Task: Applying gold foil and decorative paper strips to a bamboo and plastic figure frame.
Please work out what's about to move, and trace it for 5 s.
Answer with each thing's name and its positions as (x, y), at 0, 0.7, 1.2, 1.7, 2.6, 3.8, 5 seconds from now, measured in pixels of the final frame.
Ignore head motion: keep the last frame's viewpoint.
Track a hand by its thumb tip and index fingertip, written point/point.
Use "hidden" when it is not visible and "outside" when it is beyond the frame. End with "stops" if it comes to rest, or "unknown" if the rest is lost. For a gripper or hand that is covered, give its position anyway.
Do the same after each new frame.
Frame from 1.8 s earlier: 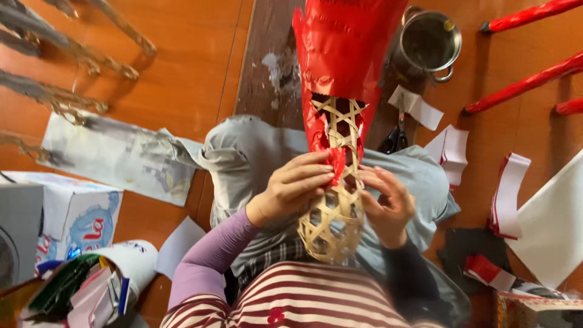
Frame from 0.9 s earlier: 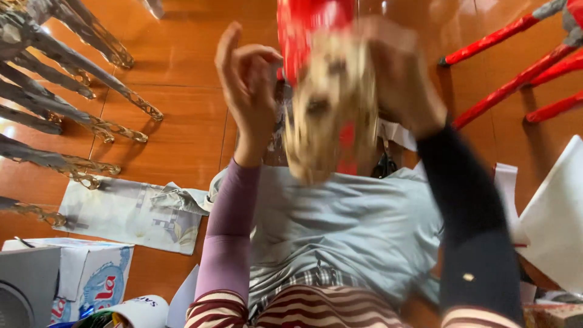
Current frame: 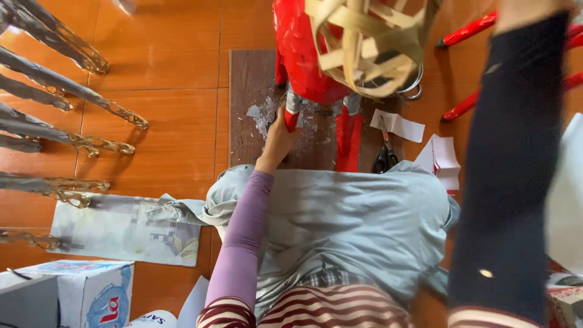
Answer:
red paper-covered bamboo horse figure: (319, 50) (317, 52) (326, 97) (326, 97) (326, 97) (336, 102) (349, 75)
red and white paper strip: (347, 146) (347, 146) (347, 146) (347, 146) (355, 191) (324, 198) (332, 177)
left hand: (301, 128)/(286, 101) (290, 130)/(277, 114) (333, 222)/(330, 217) (341, 217)/(331, 212) (321, 192)/(316, 172) (322, 198)/(323, 192) (316, 197)/(315, 191)
right hand: (356, 101)/(368, 61) (340, 125)/(350, 102) (346, 206)/(347, 204) (348, 191)/(367, 174) (350, 179)/(351, 176) (352, 196)/(355, 192) (333, 162)/(331, 168)

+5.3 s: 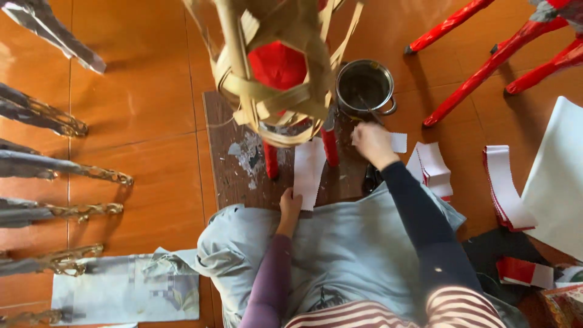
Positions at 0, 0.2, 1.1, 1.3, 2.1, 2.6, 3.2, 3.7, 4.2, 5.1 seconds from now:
red and white paper strip: (308, 173) (308, 171) (295, 176) (296, 175) (302, 180) (300, 166) (290, 172) (291, 175) (313, 193) (298, 104)
thin glue stick: (364, 113) (368, 92) (350, 114) (346, 114) (278, 166) (295, 195) (309, 209) (327, 199) (335, 227) outside
left hand: (299, 193)/(297, 188) (298, 191)/(294, 187) (294, 189)/(292, 188) (297, 189)/(294, 187) (306, 200)/(300, 192) (304, 185)/(309, 184) (290, 180)/(296, 176) (285, 180)/(293, 176) (293, 208)/(302, 204) (267, 124)/(297, 114)
right hand: (354, 135)/(358, 136) (372, 111)/(370, 97) (356, 134)/(351, 128) (356, 134)/(350, 135) (313, 177)/(304, 170) (328, 210)/(320, 202) (337, 228)/(326, 214) (341, 205)/(337, 196) (337, 158)/(317, 164) (351, 105)/(306, 102)

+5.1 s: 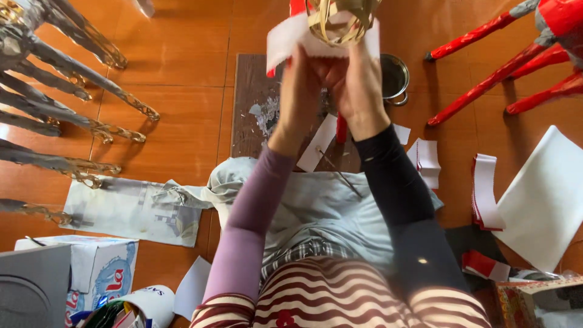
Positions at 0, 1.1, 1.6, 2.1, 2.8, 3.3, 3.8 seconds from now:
red paper-covered bamboo horse figure: (323, 27) (323, 27) (323, 27) (311, 25) (286, 19) (288, 22) (297, 25)
red and white paper strip: (321, 41) hidden hidden hidden (295, 28) (296, 38) (296, 62)
right hand: (358, 30)/(327, 30) outside unknown

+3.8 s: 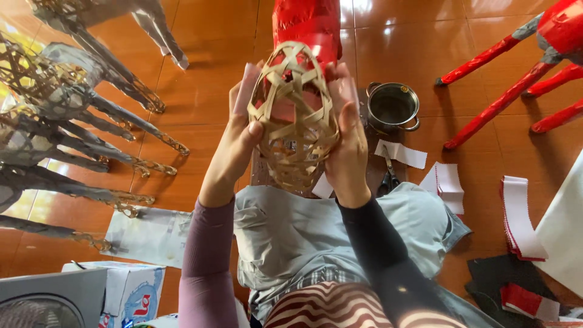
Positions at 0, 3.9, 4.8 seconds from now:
red paper-covered bamboo horse figure: (305, 68) (333, 105) (339, 112)
left hand: (257, 124)/(252, 66) (311, 134)/(283, 99) (306, 136)/(300, 119)

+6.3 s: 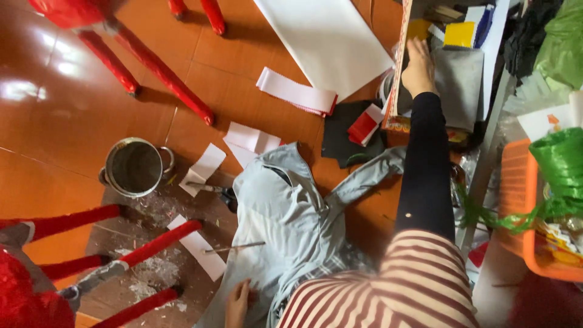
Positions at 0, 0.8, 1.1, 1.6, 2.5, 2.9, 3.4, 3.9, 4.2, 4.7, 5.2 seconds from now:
gold foil sheet: (418, 30) (414, 39) (417, 46) (410, 28) (267, 126) (196, 233) (71, 325) outside outside outside outside
left hand: (247, 278)/(253, 279) (236, 280)/(237, 275) (230, 274)/(231, 271) (228, 280)/(229, 275) (214, 251)/(217, 239) (178, 260)/(171, 245) outside outside outside outside outside
right hand: (419, 56)/(415, 39) (408, 54)/(409, 61) (408, 58)/(408, 67) (403, 35)/(407, 42) (265, 158)/(257, 152) (219, 263)/(198, 272) (92, 263)/(68, 273) outside outside outside outside

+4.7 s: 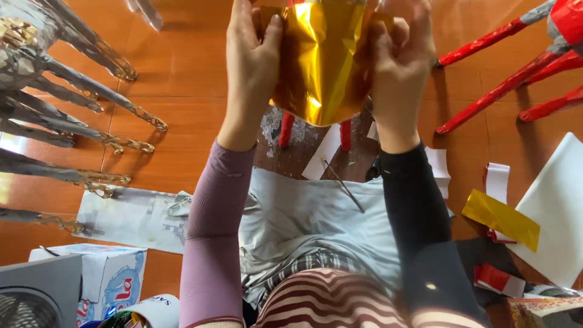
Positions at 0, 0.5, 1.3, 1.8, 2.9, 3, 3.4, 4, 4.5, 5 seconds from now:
red paper-covered bamboo horse figure: (321, 46) (321, 46) (321, 46) (322, 54) (331, 52) (327, 46) (298, 49) (286, 42) (284, 44) (274, 56)
gold foil sheet: (323, 59) (319, 63) (323, 66) (322, 62) (297, 50) (290, 42) (274, 30) (257, 39) (250, 45) (241, 78)
left hand: (281, 15)/outside (278, 15)/(279, 15) (294, 27)/(298, 32) (280, 15)/(289, 26) outside outside outside outside/(221, 0) (219, 24)/(218, 19) (186, 66)/(225, 47)
right hand: (379, 27)/outside (368, 18)/(372, 7) (355, 18)/(347, 26) (373, 12)/(357, 13) outside unknown

